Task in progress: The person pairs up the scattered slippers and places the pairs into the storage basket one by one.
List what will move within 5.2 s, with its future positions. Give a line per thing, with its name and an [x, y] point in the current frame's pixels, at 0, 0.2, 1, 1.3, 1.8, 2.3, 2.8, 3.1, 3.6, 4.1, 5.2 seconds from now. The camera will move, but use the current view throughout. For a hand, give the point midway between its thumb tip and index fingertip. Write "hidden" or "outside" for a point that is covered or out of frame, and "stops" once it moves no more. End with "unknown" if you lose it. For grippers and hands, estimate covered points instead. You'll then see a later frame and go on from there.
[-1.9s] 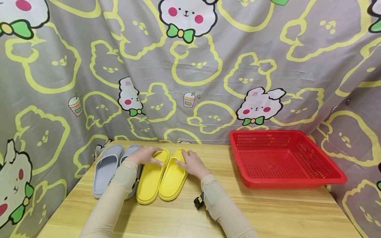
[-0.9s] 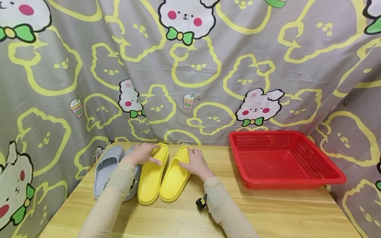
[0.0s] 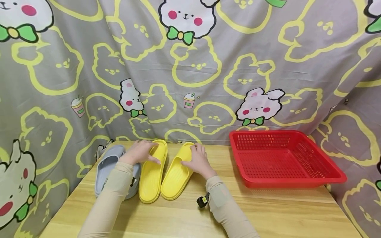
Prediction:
yellow slipper: [152, 171] [152, 170] [152, 167] [152, 165] [152, 161] [150, 159] [150, 157] [149, 157] [149, 158] [149, 157] [152, 155]
yellow slipper: [178, 171] [179, 171] [180, 171] [181, 170] [184, 168] [186, 165] [189, 161] [190, 160] [192, 157] [193, 155] [196, 153]
left hand: [159, 155] [159, 154] [156, 150] [155, 149] [154, 146] [148, 145] [145, 142] [144, 143] stops
right hand: [185, 156] [186, 156] [188, 156] [190, 156] [192, 154] [194, 153] [198, 150] [199, 149] [201, 148] [203, 147] [205, 145]

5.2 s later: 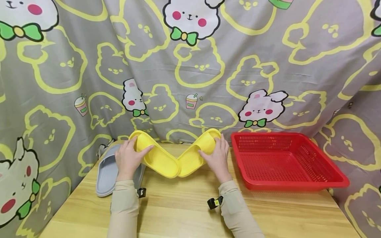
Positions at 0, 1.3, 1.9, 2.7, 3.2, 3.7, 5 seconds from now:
yellow slipper: [154, 155] [156, 149] [160, 148] [164, 150] stops
left hand: [143, 143] [143, 139] [147, 140] [151, 141] stops

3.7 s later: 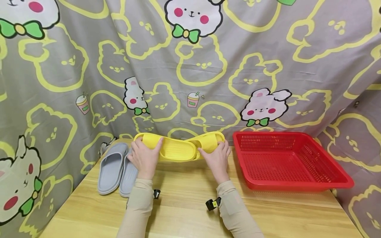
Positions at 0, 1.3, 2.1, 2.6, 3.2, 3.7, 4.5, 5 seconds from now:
yellow slipper: [165, 147] [165, 147] [164, 145] [168, 146] [172, 146] [175, 145] stops
left hand: [152, 139] [151, 139] [152, 138] [156, 139] [161, 136] [169, 145] [161, 147] [161, 149]

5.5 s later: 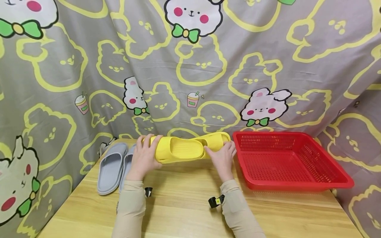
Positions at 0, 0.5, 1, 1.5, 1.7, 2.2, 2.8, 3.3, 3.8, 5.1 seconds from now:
yellow slipper: [206, 143] [206, 142] [206, 141] [204, 143] [204, 143] [202, 143] [201, 143] [199, 142] [195, 144] [193, 150]
left hand: [161, 151] [163, 150] [165, 149] [167, 149] [167, 149] [168, 149] [170, 149] [167, 148] [162, 147] [159, 151]
right hand: [214, 146] [214, 147] [214, 148] [212, 148] [213, 148] [211, 148] [210, 149] [208, 145] [204, 144] [207, 151]

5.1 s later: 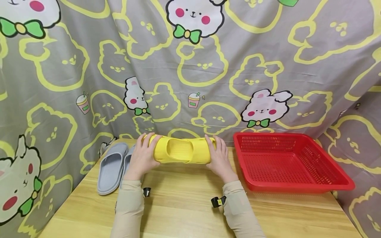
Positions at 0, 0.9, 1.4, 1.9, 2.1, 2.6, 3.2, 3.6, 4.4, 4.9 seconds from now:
left hand: [159, 151] [162, 151] [163, 151] [163, 151] [164, 151] [165, 151] [167, 152] stops

